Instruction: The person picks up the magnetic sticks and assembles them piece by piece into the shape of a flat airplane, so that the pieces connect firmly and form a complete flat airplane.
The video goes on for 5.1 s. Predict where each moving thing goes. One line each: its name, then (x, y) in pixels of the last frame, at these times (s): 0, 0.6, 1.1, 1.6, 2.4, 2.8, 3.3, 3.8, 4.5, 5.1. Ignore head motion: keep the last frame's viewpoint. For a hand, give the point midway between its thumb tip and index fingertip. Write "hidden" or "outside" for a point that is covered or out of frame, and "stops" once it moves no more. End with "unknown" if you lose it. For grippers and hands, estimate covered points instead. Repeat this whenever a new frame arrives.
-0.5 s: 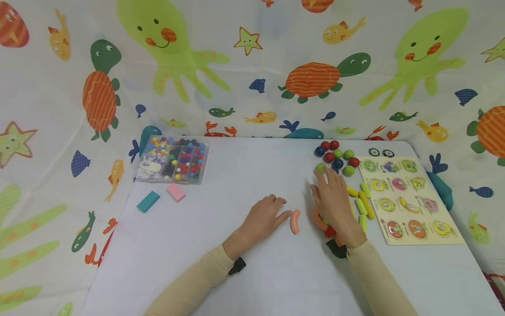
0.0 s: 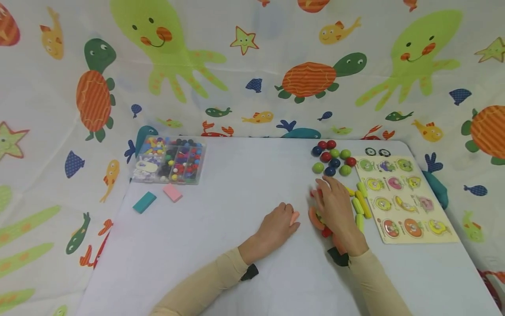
pink curved magnetic stick: (294, 218) (266, 209) (237, 198) (236, 198) (236, 199) (235, 200) (236, 200) (237, 200) (234, 213) (234, 212)
pink curved magnetic stick: (314, 219) (314, 219) (312, 218) (308, 220) (275, 196) (262, 192) (254, 191) (254, 192) (244, 194) (241, 193)
left hand: (290, 224) (259, 213) (233, 202) (232, 201) (231, 202) (231, 201) (233, 200) (233, 201) (238, 197) (234, 197)
right hand: (312, 188) (311, 194) (310, 214) (306, 226) (272, 198) (258, 195) (250, 193) (250, 195) (245, 193) (267, 183)

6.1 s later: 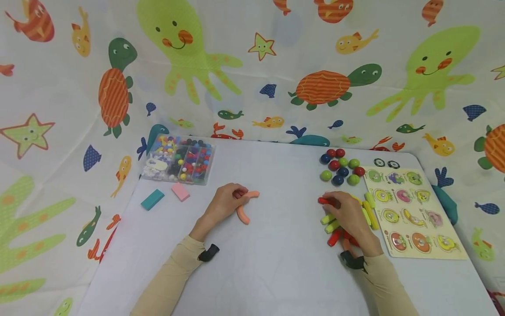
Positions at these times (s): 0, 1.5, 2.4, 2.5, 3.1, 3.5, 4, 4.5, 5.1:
short red magnetic stick: (325, 201) (270, 195) (265, 194) stops
left hand: (243, 197) (243, 197) (243, 197) (243, 197) (245, 211) (247, 218) stops
right hand: (320, 202) (263, 198) (259, 197) (259, 197) (281, 192) (326, 192) (346, 206) (367, 201) (369, 199)

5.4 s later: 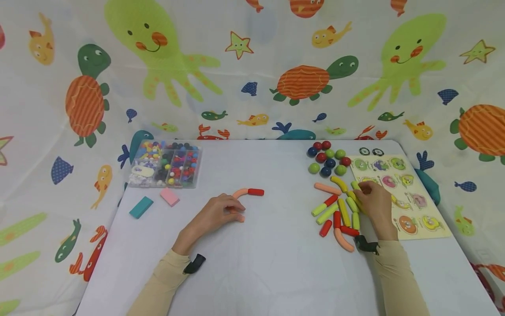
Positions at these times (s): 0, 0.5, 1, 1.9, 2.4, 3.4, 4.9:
short lime green magnetic stick: (356, 187) (351, 177) (290, 195) (255, 215) (254, 216) (256, 210) (253, 216)
right hand: (355, 188) (349, 179) (288, 199) (251, 219) (249, 220) (250, 213) (250, 218)

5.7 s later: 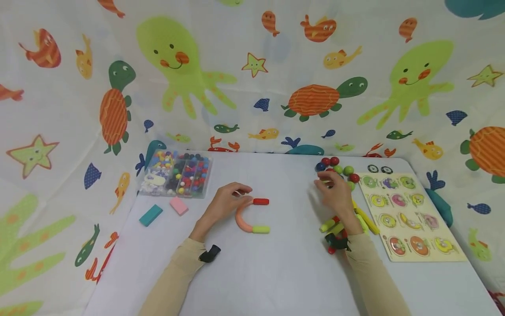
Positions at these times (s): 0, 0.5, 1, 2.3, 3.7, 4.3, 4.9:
green magnetic ball: (321, 183) (321, 184) (319, 184) (274, 200) stops
left hand: (246, 196) (252, 198) (253, 201) (251, 201) (252, 202) (254, 208) (255, 211)
right hand: (313, 178) (319, 179) (316, 183) (269, 200) (307, 183) (332, 192) (331, 189)

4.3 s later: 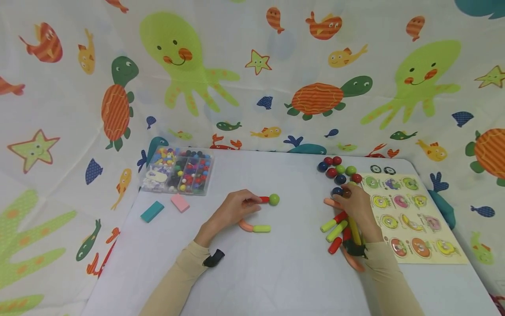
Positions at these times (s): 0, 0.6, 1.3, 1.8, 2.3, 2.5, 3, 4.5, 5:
dark blue magnetic ball: (337, 191) (337, 189) (329, 183) (290, 210) (280, 224) (277, 226) stops
short lime green magnetic stick: (328, 226) (328, 226) (328, 226) (328, 226) (328, 226) (328, 226) (328, 226) (326, 222) (326, 214)
left hand: (256, 207) (256, 210) (261, 225) (261, 233) (261, 232) (261, 231) (261, 231) (262, 226) (260, 221)
right hand: (334, 191) (333, 189) (323, 183) (285, 213) (274, 227) (271, 229) (270, 231) (322, 223) (322, 218)

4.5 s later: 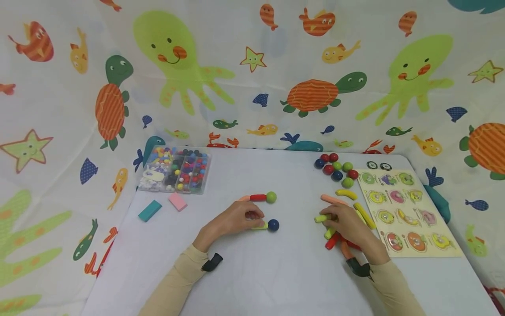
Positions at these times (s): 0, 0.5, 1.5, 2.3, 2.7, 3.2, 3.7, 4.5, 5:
short lime green magnetic stick: (323, 219) (323, 211) (292, 178) (274, 183) (270, 185) stops
left hand: (259, 224) (257, 219) (254, 196) (257, 199) stops
right hand: (319, 220) (319, 215) (287, 182) (270, 184) (267, 186) (265, 189) (283, 177) (344, 179) (346, 182)

